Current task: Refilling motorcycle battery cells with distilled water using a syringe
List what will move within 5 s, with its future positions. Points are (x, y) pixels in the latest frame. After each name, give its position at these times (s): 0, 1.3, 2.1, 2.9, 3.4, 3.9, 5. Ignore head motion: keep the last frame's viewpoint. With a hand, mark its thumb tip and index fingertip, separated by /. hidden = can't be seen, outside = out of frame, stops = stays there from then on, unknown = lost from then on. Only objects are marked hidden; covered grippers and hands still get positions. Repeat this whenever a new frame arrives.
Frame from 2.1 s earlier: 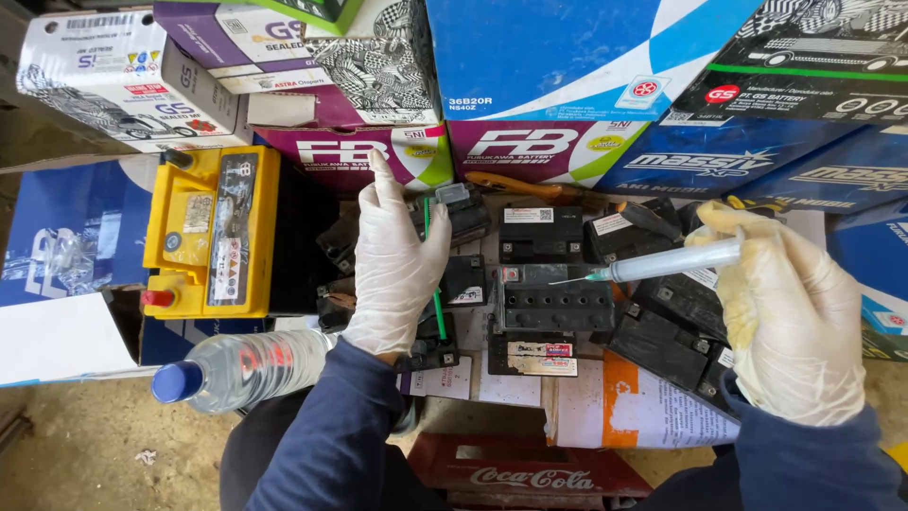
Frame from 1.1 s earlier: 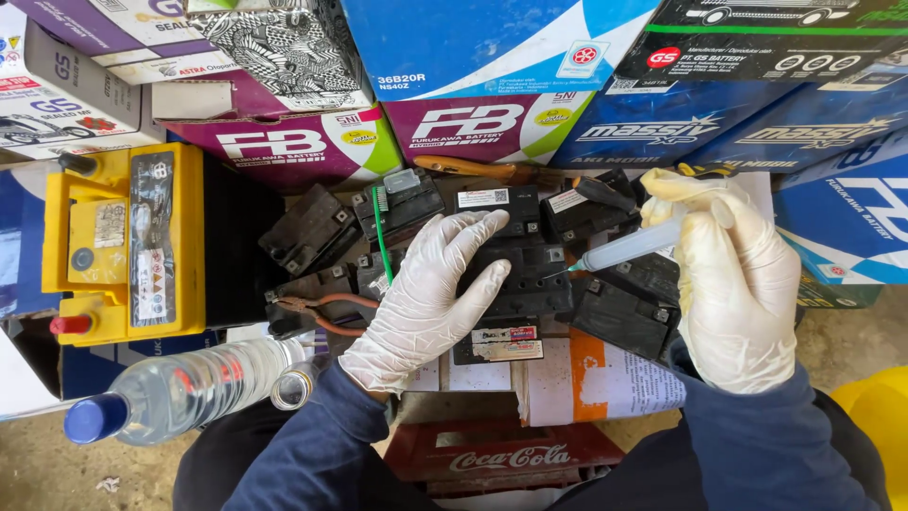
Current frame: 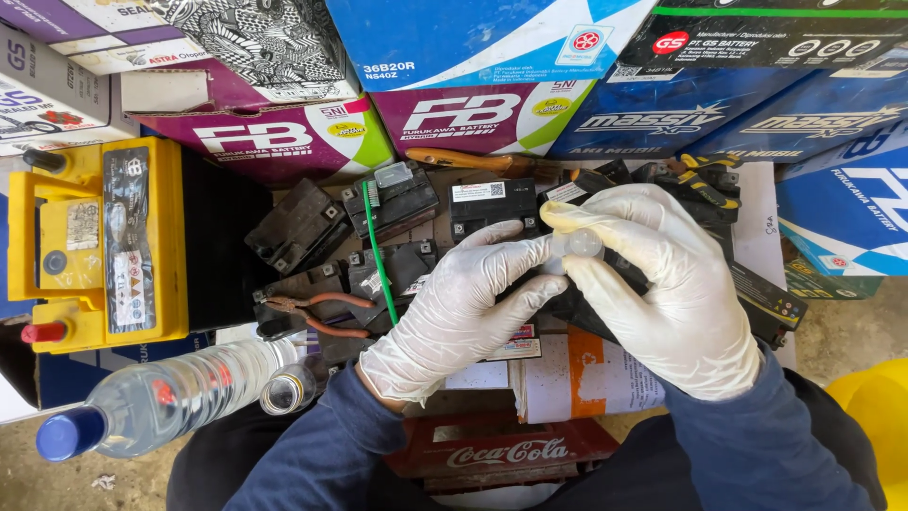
clear plastic syringe: (565, 251) (563, 226) (566, 227) (565, 230) (579, 227) (590, 222) (603, 229)
left hand: (559, 284)/(572, 247) (566, 267)/(571, 221) (566, 270)/(572, 227) (553, 226)/(587, 215) (587, 201)/(579, 260) (592, 208)/(586, 258) (589, 227)/(611, 244)
right hand: (571, 251)/(558, 208) (576, 206)/(556, 191) (577, 199)/(571, 190) (572, 221)/(541, 184) (583, 208)/(556, 189) (589, 201)/(583, 194) (613, 205)/(600, 198)

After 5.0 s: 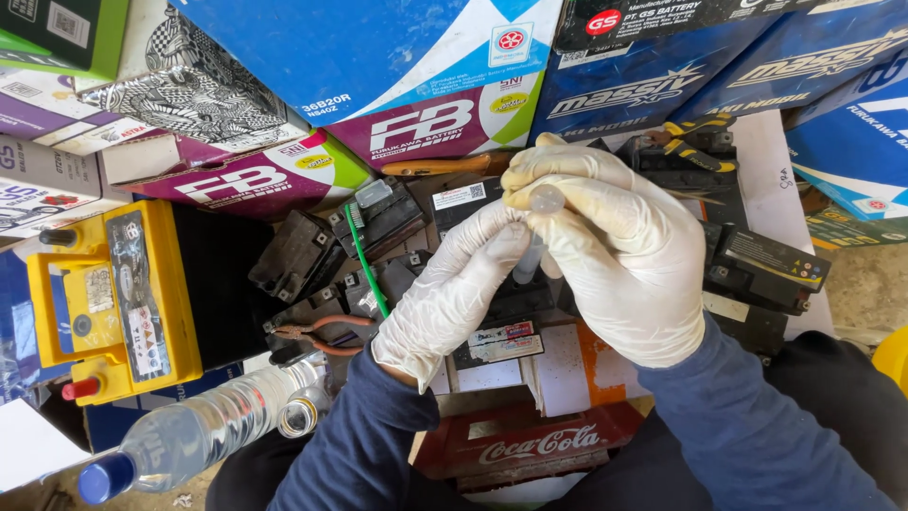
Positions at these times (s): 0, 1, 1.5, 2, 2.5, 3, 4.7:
clear plastic syringe: (536, 231) (550, 241) (556, 242) (589, 229) (559, 221) (416, 482) (279, 456)
left hand: (521, 232)/(558, 242) (530, 240)/(569, 199) (534, 242)/(570, 204) (557, 253)/(589, 256) (535, 242)/(558, 212) (360, 482)/(421, 428) outside/(313, 469)
right hand: (537, 208)/(525, 203) (541, 218)/(551, 207) (551, 220)/(555, 216) (598, 216)/(599, 194) (587, 227)/(584, 176) outside/(420, 321) unknown

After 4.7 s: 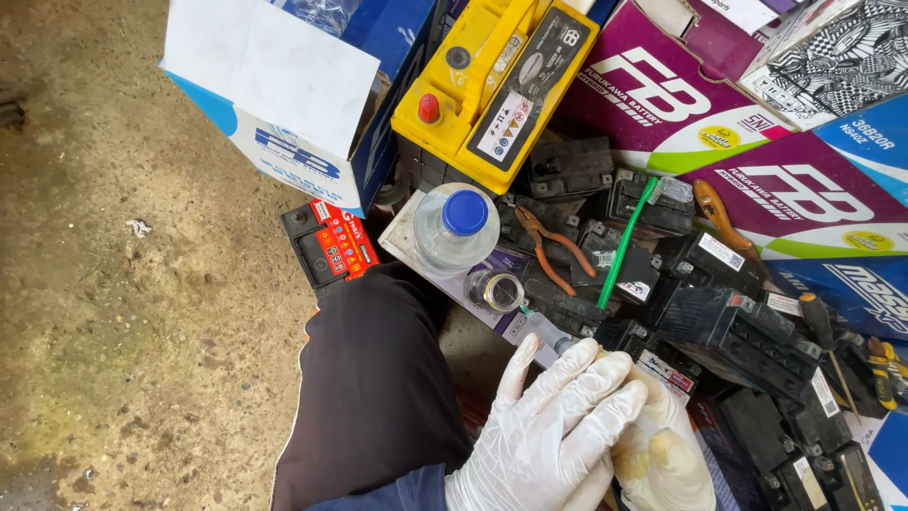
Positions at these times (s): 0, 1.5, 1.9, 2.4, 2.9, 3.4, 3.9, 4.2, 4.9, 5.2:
clear plastic syringe: (565, 345) (605, 373) (824, 436) outside outside outside outside outside outside outside
left hand: (607, 441)/(640, 391) (597, 419)/(613, 353) (794, 437)/(861, 407) outside outside outside (899, 378)/outside (905, 394)/outside (907, 359)/outside outside

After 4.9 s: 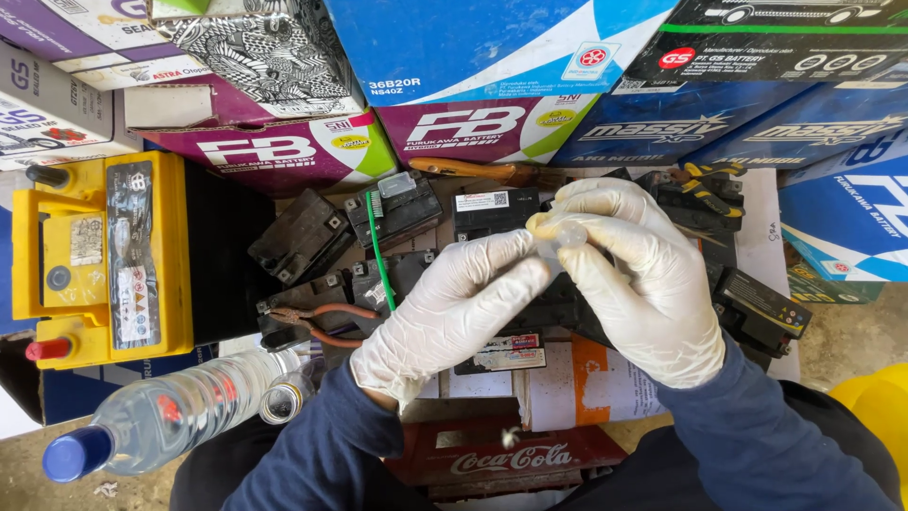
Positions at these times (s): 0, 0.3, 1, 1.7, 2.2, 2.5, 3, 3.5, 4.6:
clear plastic syringe: (553, 250) (549, 256) (562, 251) (554, 245) (556, 245) (566, 242) (593, 238) (629, 239) (592, 337)
left hand: (544, 272)/(573, 249) (547, 242)/(575, 275) (564, 224)/(559, 277) (541, 240)/(564, 218) (552, 227)/(566, 271) (557, 235)/(582, 258) (571, 244)/(593, 277) (590, 260)/(623, 273) (558, 319)/(600, 324)
right hand: (562, 245)/(545, 228) (559, 244)/(532, 218) (564, 229)/(551, 214) (560, 208)/(553, 198) (555, 216)/(549, 202) (565, 206)/(566, 199) (601, 198)/(600, 195) (648, 206)/(646, 193) (788, 447)/(719, 230)

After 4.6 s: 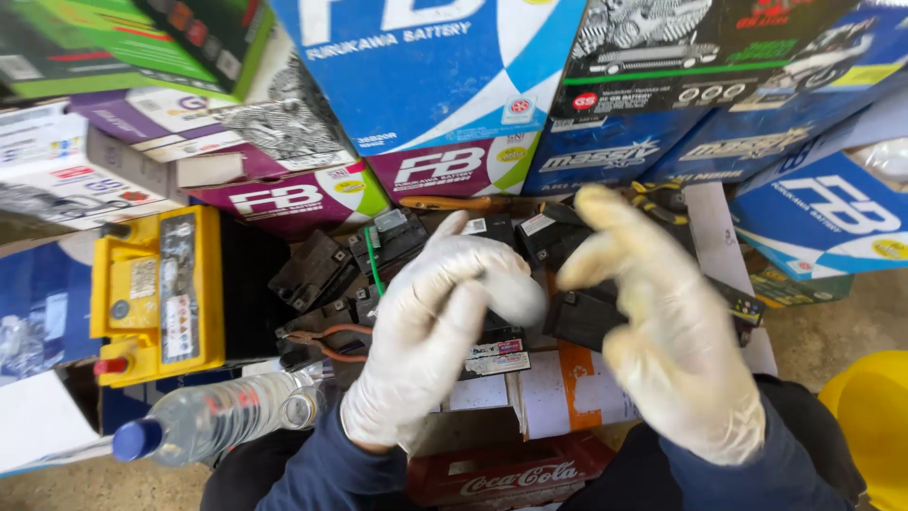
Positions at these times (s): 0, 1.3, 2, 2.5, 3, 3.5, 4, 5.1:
clear plastic syringe: (508, 291) (388, 482) (383, 468) (377, 445) (409, 398) (537, 248) (526, 252) (489, 254)
left hand: (481, 278)/(515, 283) (348, 466)/(384, 438) (349, 450)/(372, 429) (350, 452)/(372, 435) (390, 406)/(404, 406) (409, 297)/(421, 288) (438, 274)/(449, 263) (488, 288)/(491, 260)
right hand: (617, 332)/(586, 210) outside/(363, 458) (407, 510)/(383, 439) (422, 440)/(409, 426) (444, 408)/(434, 389) (574, 218)/(560, 203) (550, 224)/(540, 208) (492, 258)/(480, 222)

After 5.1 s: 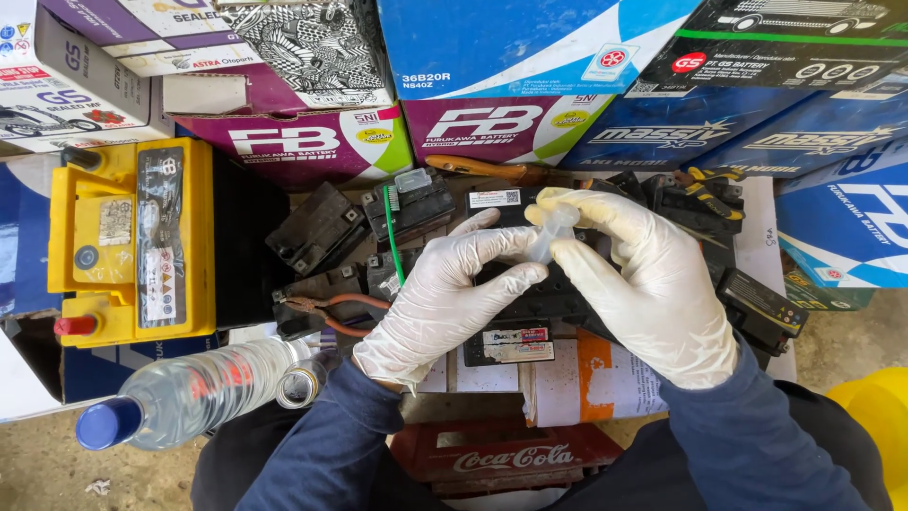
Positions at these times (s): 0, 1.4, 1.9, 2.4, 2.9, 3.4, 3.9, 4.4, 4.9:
left hand: (539, 276)/(546, 244) (559, 260)/(556, 215) (558, 261)/(555, 214) (559, 264)/(553, 225) (539, 239)/(560, 234) (531, 222)/(559, 226) (546, 224)/(563, 250) (555, 228)/(573, 236) (544, 239)/(557, 211)
right hand: (557, 245)/(548, 199) (565, 206)/(553, 184) (566, 201)/(556, 184) (563, 203)/(556, 187) (552, 207)/(542, 193) (547, 218)/(519, 188) (555, 209)/(529, 199) (578, 197)/(571, 200) (572, 196)/(562, 198)

